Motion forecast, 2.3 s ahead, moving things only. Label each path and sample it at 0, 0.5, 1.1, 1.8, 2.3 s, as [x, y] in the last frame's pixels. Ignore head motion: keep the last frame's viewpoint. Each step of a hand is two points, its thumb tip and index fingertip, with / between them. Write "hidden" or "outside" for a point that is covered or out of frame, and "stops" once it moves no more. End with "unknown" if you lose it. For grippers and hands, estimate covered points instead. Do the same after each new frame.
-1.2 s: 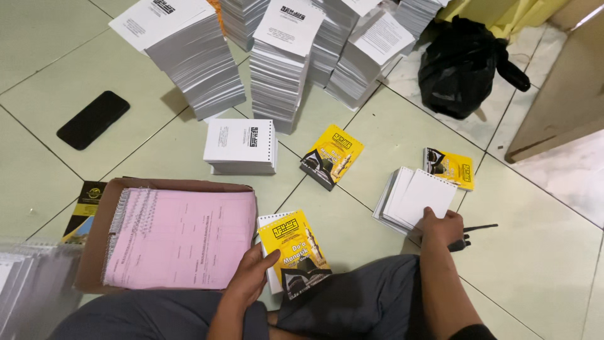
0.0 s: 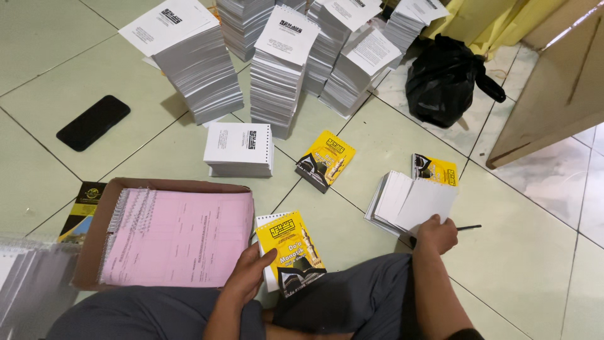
yellow-covered booklet pages: [291, 252] [290, 247] [303, 233] [305, 256] [305, 251]
white punched cover sheet: [426, 206] [347, 232] [306, 254] [306, 261] [305, 256]
left hand: [277, 252]/[279, 242] [277, 247]/[282, 238] [287, 251]/[293, 242] [296, 267]/[293, 253] [299, 259]/[292, 250]
right hand: [440, 217]/[433, 223] [361, 231]/[352, 230] [309, 256]/[311, 245] [309, 266]/[312, 249] [305, 258]/[309, 247]

